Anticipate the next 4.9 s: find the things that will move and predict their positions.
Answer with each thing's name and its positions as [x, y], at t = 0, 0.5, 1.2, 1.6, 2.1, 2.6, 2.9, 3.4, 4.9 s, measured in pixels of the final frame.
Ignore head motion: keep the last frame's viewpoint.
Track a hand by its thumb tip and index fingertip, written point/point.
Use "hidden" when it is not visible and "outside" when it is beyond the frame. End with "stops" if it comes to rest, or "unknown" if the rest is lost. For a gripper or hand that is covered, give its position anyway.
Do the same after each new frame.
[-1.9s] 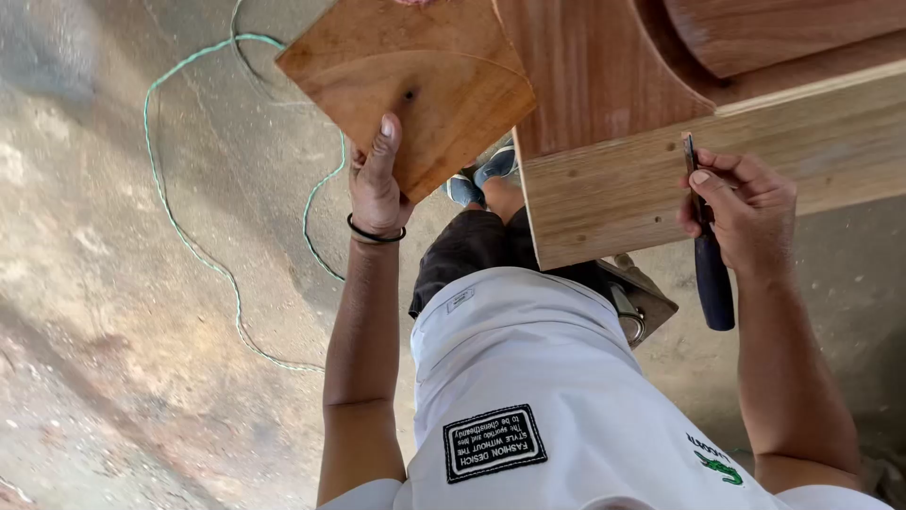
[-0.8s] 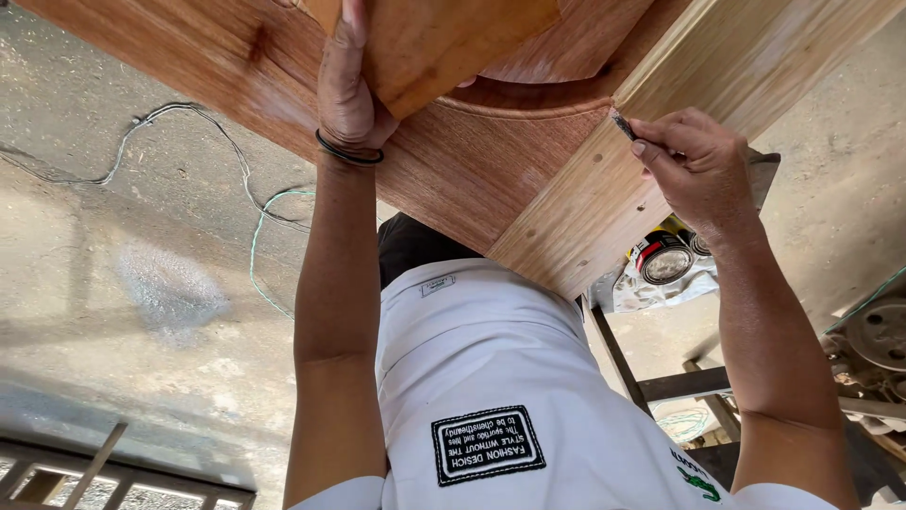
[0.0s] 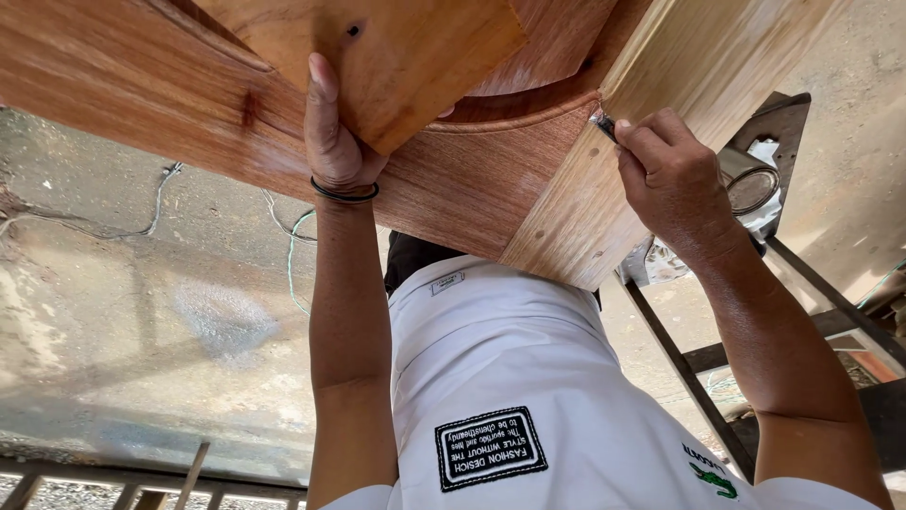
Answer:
square wooden putty board: [361, 31] [366, 18] [383, 21] stops
chisel with dark blue handle: [674, 181] [625, 230] [594, 239] [619, 232] [617, 231] [616, 252] [632, 225] [653, 194] [599, 255]
left hand: [315, 66]/[363, 15] [320, 60]/[353, 13] [329, 59]/[350, 11] [328, 58]/[349, 10] [329, 57]/[346, 9] [327, 55]/[353, 10] [330, 58]/[358, 11] [329, 56]/[358, 11] [326, 53]/[349, 1]
right hand: [621, 143]/[616, 129] [607, 147]/[618, 149] [589, 152]/[591, 144] [602, 141]/[603, 137] [599, 140]/[596, 134] [582, 166]/[580, 168] [610, 158]/[606, 140] [611, 152]/[610, 134] [579, 170]/[580, 176]

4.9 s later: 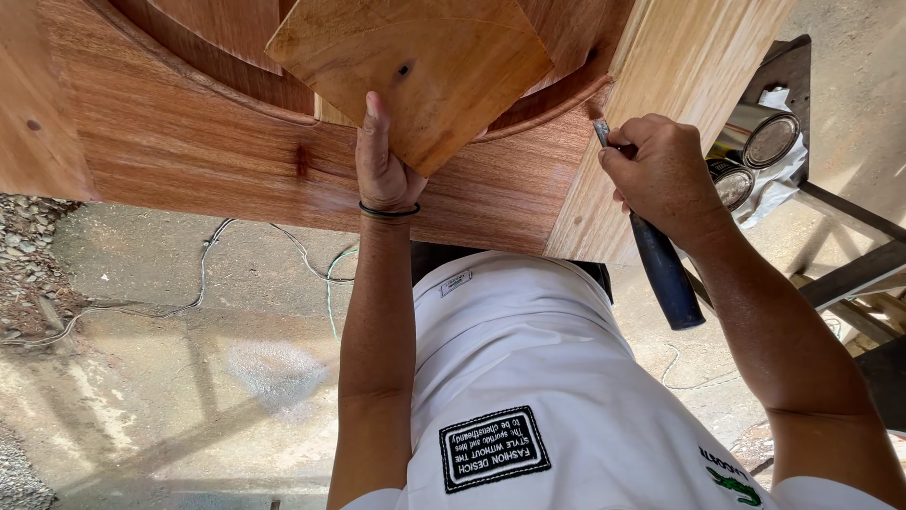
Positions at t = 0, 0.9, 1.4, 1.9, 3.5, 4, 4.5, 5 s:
square wooden putty board: [409, 58] [411, 59] [410, 56] [410, 57] [440, 131] [440, 53] [430, 57] [440, 45]
chisel with dark blue handle: [643, 227] [683, 169] [683, 184] [645, 215] [648, 256] [539, 172] [533, 121] [590, 156]
left hand: [367, 99]/[375, 53] [371, 102]/[378, 55] [371, 99]/[386, 54] [370, 98]/[382, 52] [387, 100]/[397, 63] [434, 116]/[406, 80] [398, 98]/[411, 56] [418, 95]/[412, 55]
right hand: [606, 153]/[608, 158] [628, 146]/[626, 134] [625, 153]/[622, 146] [611, 140]/[614, 145] [586, 190]/[584, 185] [496, 105]/[495, 83] [474, 33]/outside [500, 73]/[496, 71]

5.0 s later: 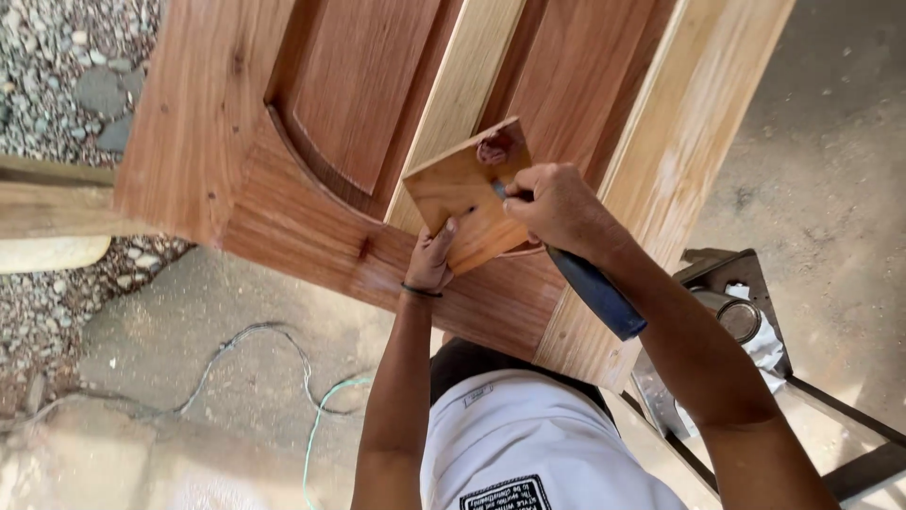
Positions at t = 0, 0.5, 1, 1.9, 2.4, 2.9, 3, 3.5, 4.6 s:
square wooden putty board: [474, 195] [463, 186] [457, 201] [459, 233] [465, 216] [460, 195] stops
chisel with dark blue handle: [565, 259] [632, 351] [621, 339] [615, 323] [620, 304] [627, 302] [630, 300] [631, 299] [659, 307]
left hand: [455, 220]/[455, 200] [440, 215]/[439, 183] [424, 200]/[443, 176] [438, 221]/[437, 198] [427, 201]/[448, 181] stops
right hand: [509, 202]/[507, 201] [600, 307]/[592, 292] [591, 312]/[586, 302] [590, 301]/[587, 293] [594, 289]/[591, 279] [593, 291]/[591, 280] [595, 289]/[592, 279] [595, 287]/[592, 273] [599, 276]/[595, 271]

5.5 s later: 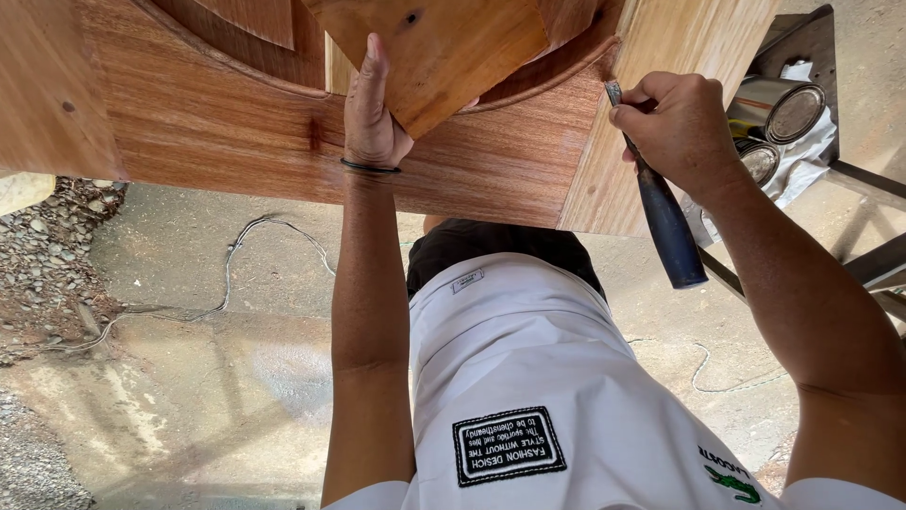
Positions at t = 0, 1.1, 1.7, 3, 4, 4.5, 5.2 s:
square wooden putty board: [422, 31] [436, 46] [437, 52] [440, 55] [441, 61] [439, 58] [442, 52]
chisel with dark blue handle: [653, 188] [665, 214] [656, 189] [635, 227] [649, 201] [673, 204] [629, 234]
right hand: [614, 112]/[618, 120] [610, 147]/[609, 152] [614, 163]/[606, 151] [600, 160]/[602, 163] [612, 172]/[606, 160] [613, 172]/[608, 170] [595, 166]/[599, 178]

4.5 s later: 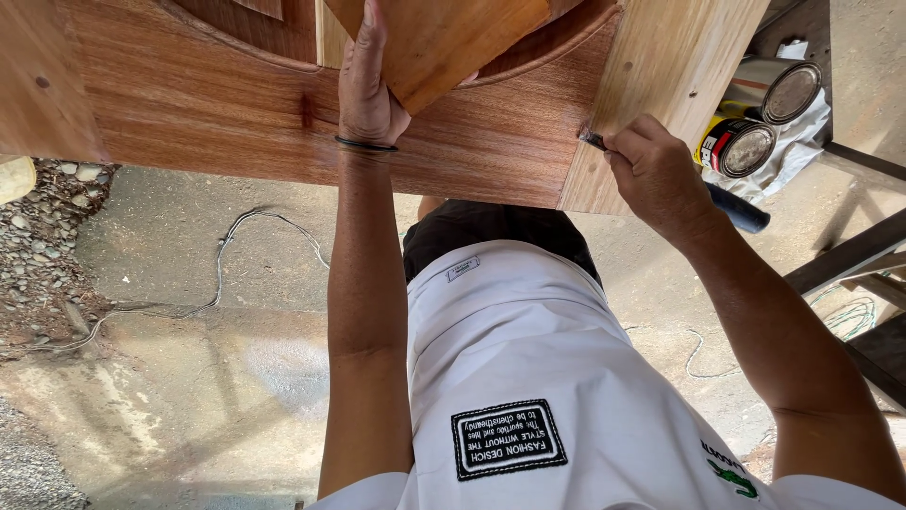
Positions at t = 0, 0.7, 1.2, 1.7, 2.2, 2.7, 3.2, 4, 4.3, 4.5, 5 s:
chisel with dark blue handle: [674, 181] [630, 212] [646, 227] [659, 187] [658, 196] [634, 213] [650, 238] [669, 197] [649, 207] [631, 226] [622, 259]
right hand: [613, 150]/[608, 148] [596, 144]/[599, 156] [602, 161]/[598, 170] [608, 161]/[604, 148] [608, 175]/[605, 167] [595, 144]/[596, 147] [598, 173]/[593, 177] [604, 169]/[601, 166] [602, 177]/[600, 170] [596, 162]/[601, 168] [581, 192]/[589, 208]

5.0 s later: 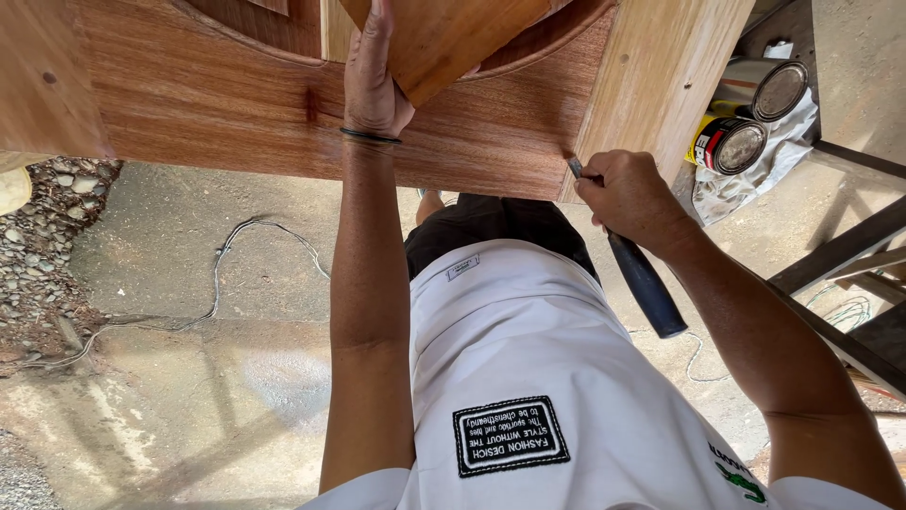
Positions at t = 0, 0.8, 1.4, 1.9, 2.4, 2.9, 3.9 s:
square wooden putty board: [440, 27] [441, 29] [442, 22] [440, 25] outside outside [449, 33]
chisel with dark blue handle: [623, 248] [658, 188] [631, 230] [625, 254] [554, 97] [543, 44] [639, 201]
left hand: [379, 6]/outside [379, 7]/outside [377, 2]/outside [374, 2]/outside [390, 6]/outside [403, 10]/outside [389, 10]/outside
right hand: [580, 183]/[588, 198] [599, 168]/[598, 164] [591, 169]/[593, 173] [574, 191]/[574, 202] [509, 13]/outside outside [596, 185]/[591, 175]

